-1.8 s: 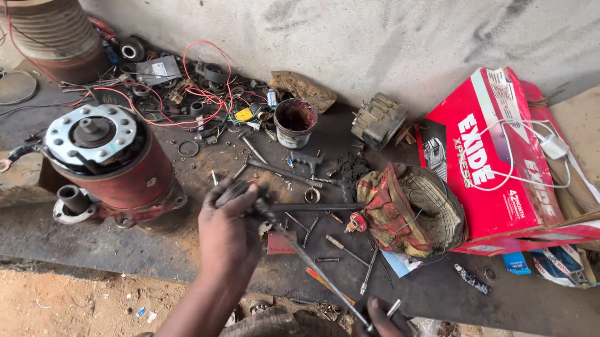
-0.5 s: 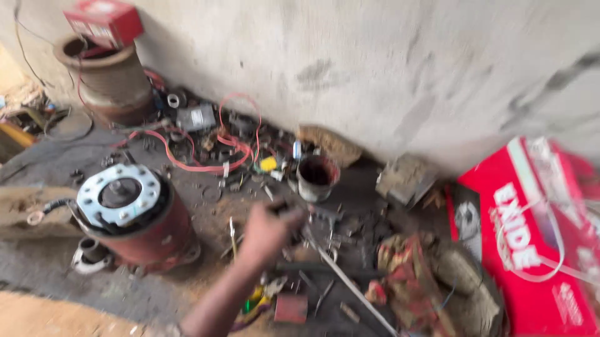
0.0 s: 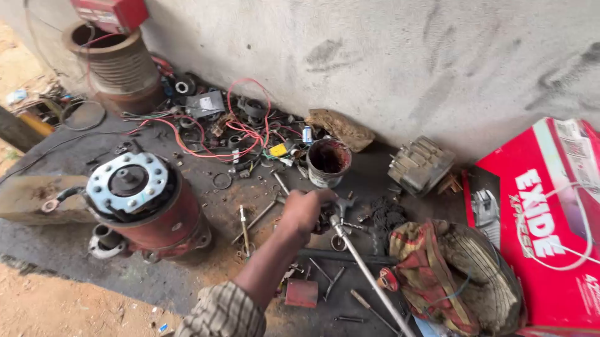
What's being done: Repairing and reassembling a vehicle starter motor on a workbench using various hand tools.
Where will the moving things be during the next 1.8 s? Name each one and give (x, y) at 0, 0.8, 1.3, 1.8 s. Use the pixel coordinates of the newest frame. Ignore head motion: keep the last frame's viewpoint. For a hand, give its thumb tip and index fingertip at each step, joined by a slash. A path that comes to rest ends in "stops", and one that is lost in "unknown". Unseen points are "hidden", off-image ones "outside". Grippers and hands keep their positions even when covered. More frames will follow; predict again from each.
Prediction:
small black solenoid switch part: (323, 215) (285, 251) (288, 281) hidden
long silver T-handle socket wrench: hidden (321, 246) (306, 216) (305, 215)
pliers with yellow and purple handles: hidden hidden (295, 297) (397, 227)
left hand: (331, 196)/(328, 206) (286, 275)/(309, 223) (288, 283)/(295, 252) (305, 281)/(311, 271)

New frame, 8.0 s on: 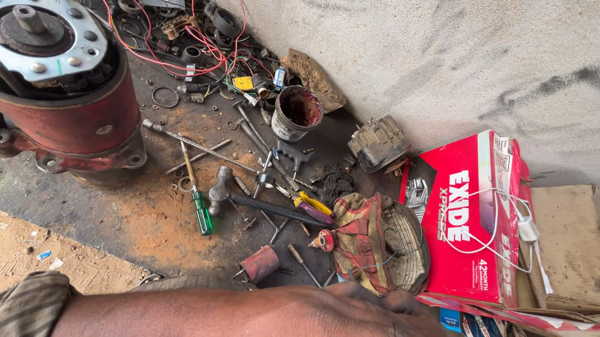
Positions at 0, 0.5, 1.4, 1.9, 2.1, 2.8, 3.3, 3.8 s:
small black solenoid switch part: hidden hidden (275, 261) (249, 232) (246, 230) (246, 239) (158, 226) (180, 231)

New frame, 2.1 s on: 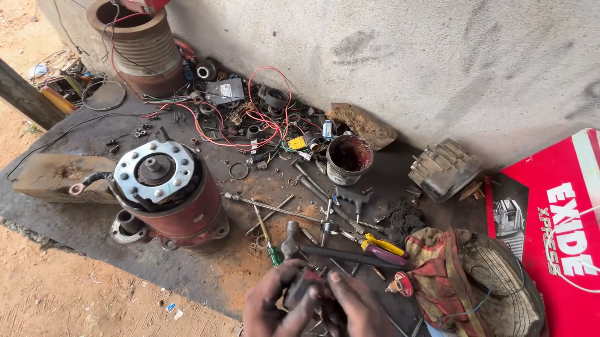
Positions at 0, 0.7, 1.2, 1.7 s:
small black solenoid switch part: (306, 290) (309, 297) (233, 293) (252, 295)
left hand: (317, 297)/(307, 278) (319, 300)/(304, 282) (228, 264)/(236, 270) (242, 270)/(250, 276)
right hand: (342, 271)/(324, 286) (321, 315)/(327, 310) (344, 252)/(335, 238) (347, 220)/(343, 220)

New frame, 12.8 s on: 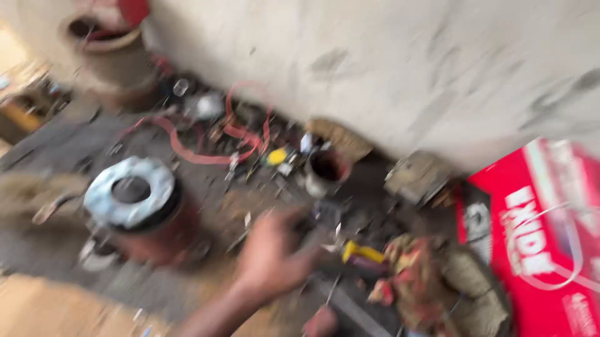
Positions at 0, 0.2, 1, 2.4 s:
small black solenoid switch part: (298, 227) (249, 254) hidden (173, 303)
long silver T-handle socket wrench: hidden (320, 299) hidden outside
pliers with yellow and purple handles: (360, 255) (360, 255) (393, 224) (367, 266)
left hand: (317, 249)/(311, 235) (272, 245)/(267, 247) (334, 267)/(322, 249) (153, 273)/(180, 281)

